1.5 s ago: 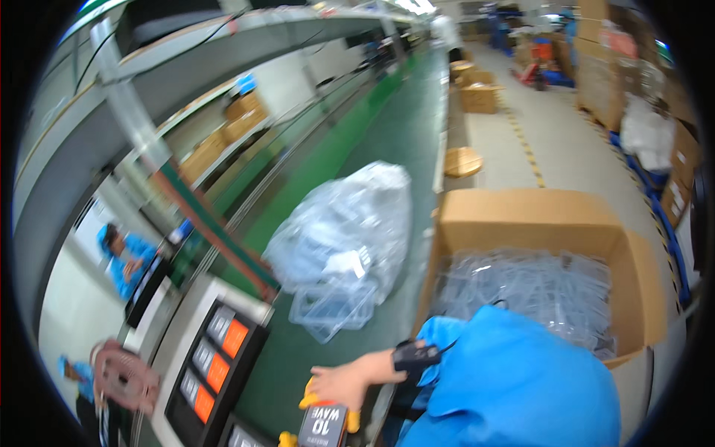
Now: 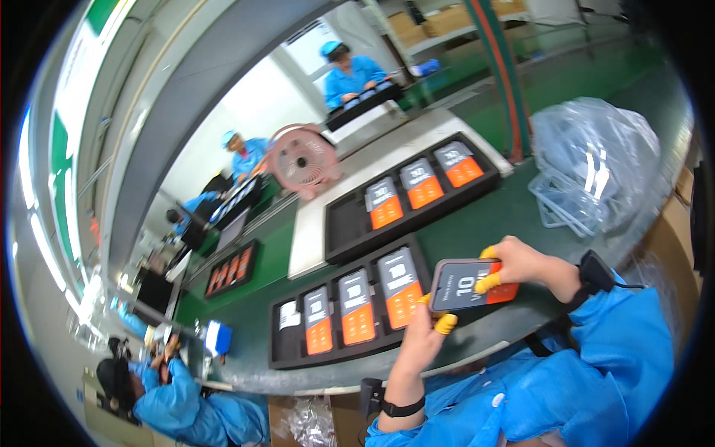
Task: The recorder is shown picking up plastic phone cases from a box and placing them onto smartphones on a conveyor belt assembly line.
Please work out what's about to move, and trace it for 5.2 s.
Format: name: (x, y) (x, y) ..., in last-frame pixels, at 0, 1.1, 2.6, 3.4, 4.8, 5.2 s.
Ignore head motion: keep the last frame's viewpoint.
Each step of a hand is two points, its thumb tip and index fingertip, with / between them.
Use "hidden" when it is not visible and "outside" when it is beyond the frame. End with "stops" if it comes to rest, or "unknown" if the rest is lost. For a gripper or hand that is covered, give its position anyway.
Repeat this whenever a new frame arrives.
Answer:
black foam tray of phones: (352, 306) (350, 308) (398, 189) stops
orange Wave 10 smartphone: (471, 284) (274, 318) (332, 218) (342, 219) stops
left hand: (458, 315)/(442, 299) (262, 343)/(272, 338) (305, 249)/(307, 249) (306, 252)/(317, 248) (290, 240)/(324, 230) (279, 258)/(276, 256)
right hand: (477, 291)/(479, 269) (421, 266)/(416, 265) (483, 159)/(482, 140) (502, 142)/(500, 134) (382, 267)/(375, 254) (387, 286)/(376, 274)

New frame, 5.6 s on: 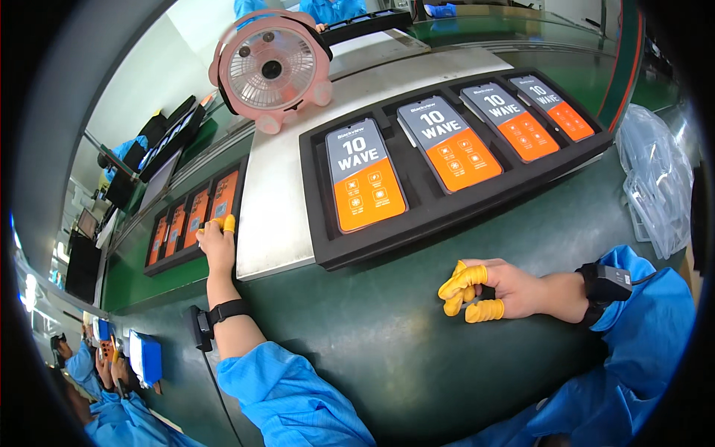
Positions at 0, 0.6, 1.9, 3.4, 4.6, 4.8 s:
black foam tray of phones: (194, 218) (202, 319) (408, 386) stops
orange Wave 10 smartphone: (225, 198) (229, 334) (459, 349) stops
orange Wave 10 smartphone: (197, 217) (191, 315) (433, 401) stops
orange Wave 10 smartphone: (175, 229) (168, 295) (340, 419) stops
stack of clear phone cases: hidden hidden (659, 175) (679, 195) (682, 219) (675, 210)
left hand: (224, 227)/(219, 225) (198, 361)/(218, 362) (565, 318)/(554, 320) (540, 321)/(534, 324) stops
right hand: (463, 323)/(442, 298) (434, 300)/(428, 295) (635, 171)/(641, 150) (693, 217)/(686, 191) (646, 278)/(655, 248) (645, 250)/(646, 229)

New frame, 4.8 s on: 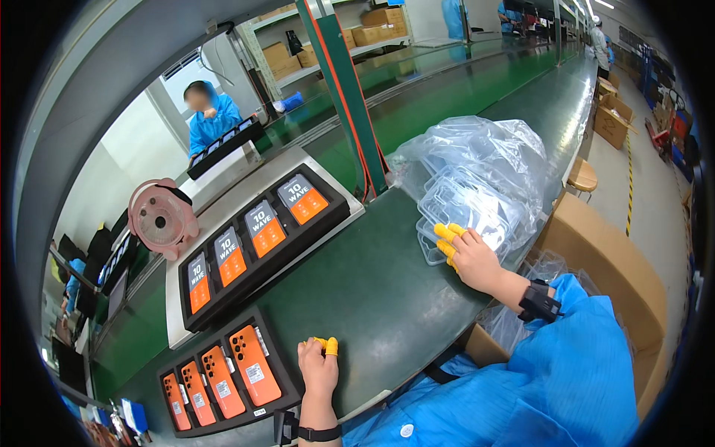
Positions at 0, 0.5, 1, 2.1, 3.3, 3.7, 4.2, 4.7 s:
orange Wave 10 smartphone: (255, 365) (255, 365) (252, 360) (276, 332) (332, 342) (320, 334) (319, 334) (314, 335)
clear plastic phone case: hidden (439, 221) (358, 271) (366, 338) (331, 347) (321, 337) (319, 336) (315, 336)
left hand: (331, 345)/(326, 349) (322, 350)/(317, 353) (275, 382)/(255, 391) (278, 355)/(271, 339) (352, 385)/(279, 341) (336, 371)/(286, 345) (312, 356)/(298, 355) (299, 361)/(283, 360)
right hand: (452, 262)/(441, 246) (438, 251)/(442, 219) (390, 271)/(381, 262) (336, 333)/(330, 312) (367, 351)/(320, 314) (344, 348)/(323, 296) (346, 349)/(322, 297) (338, 329)/(330, 305)

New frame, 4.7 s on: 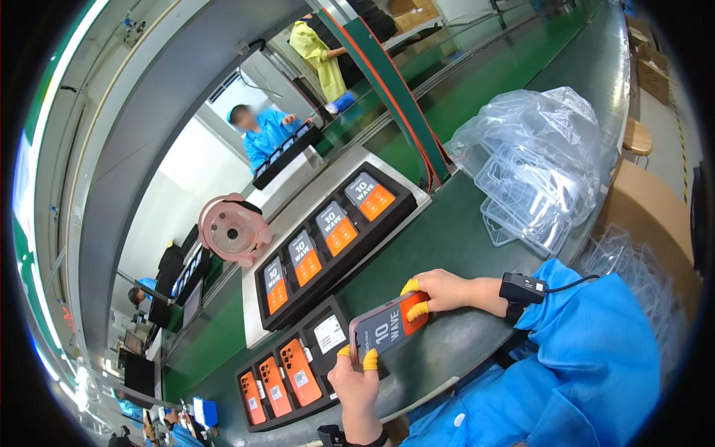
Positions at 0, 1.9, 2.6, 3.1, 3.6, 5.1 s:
orange Wave 10 smartphone: (389, 326) (364, 324) (330, 347) stops
orange Wave 10 smartphone: (301, 372) (301, 372) (301, 372) (301, 372) (298, 370) (398, 311)
clear plastic phone case: (389, 326) (364, 324) (331, 347) stops
left hand: (373, 352)/(358, 352) (355, 357)/(363, 342) (323, 372)/(335, 369) (323, 369)/(336, 368) (309, 385)/(297, 389) (414, 342)/(390, 325)
right hand: (411, 319)/(403, 296) (396, 346)/(390, 345) (405, 345)/(402, 347) (402, 343)/(404, 349) (433, 323)/(429, 312) (419, 315)/(419, 300)

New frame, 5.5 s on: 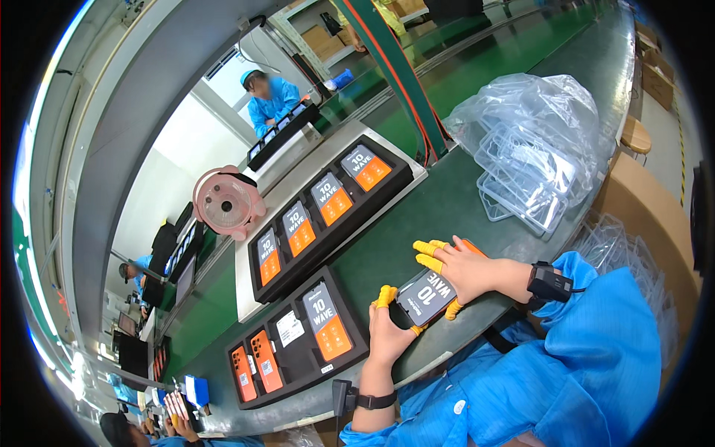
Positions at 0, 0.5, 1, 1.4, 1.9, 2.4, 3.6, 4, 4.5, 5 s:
orange Wave 10 smartphone: (433, 291) (402, 307) (404, 303) (391, 301) (410, 257) (408, 262) (289, 342) stops
orange Wave 10 smartphone: (266, 361) (266, 361) (266, 361) (266, 361) (266, 361) (266, 361) (263, 360) (263, 358) (259, 312) (396, 275)
clear plastic phone case: (431, 297) (401, 311) (403, 305) (391, 302) (411, 259) (414, 262) (293, 343) stops
clear plastic phone case: hidden hidden hidden hidden hidden hidden (509, 200) (514, 192) (426, 283) (454, 276)
left hand: (424, 325)/(394, 291) (425, 353)/(360, 311) (402, 328)/(380, 323) (383, 322)/(364, 318) (434, 308)/(421, 294) (417, 309)/(412, 304) (267, 378)/(257, 375) (259, 372)/(258, 370) (259, 356)/(262, 345) (392, 305)/(378, 291)
right hand: (451, 311)/(422, 258) (419, 322)/(398, 272) (416, 329)/(400, 269) (407, 303)/(407, 276) (411, 262)/(412, 254) (419, 266)/(411, 254) (488, 220)/(495, 204) (503, 201)/(509, 193) (449, 304)/(449, 294) (395, 270)/(395, 264)

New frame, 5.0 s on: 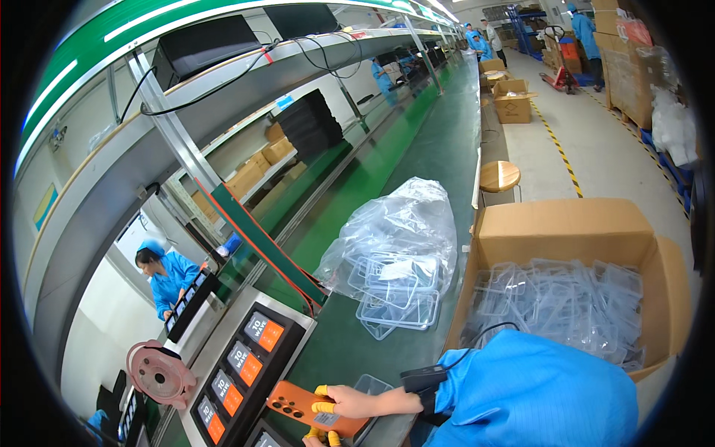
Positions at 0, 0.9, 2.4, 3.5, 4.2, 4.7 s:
orange Wave 10 smartphone: (318, 410) (344, 422) (312, 427) (327, 395) outside outside
clear plastic phone case: (369, 393) (344, 424) (312, 427) (327, 395) outside outside
left hand: (331, 433)/(315, 427) outside/(313, 434) outside/(304, 446) (351, 428)/(342, 422) outside unknown
right hand: (315, 407)/(315, 402) (368, 423)/(326, 398) (328, 431)/(324, 410) (341, 412)/(335, 403) (345, 412)/(345, 416) (345, 401)/(336, 386)

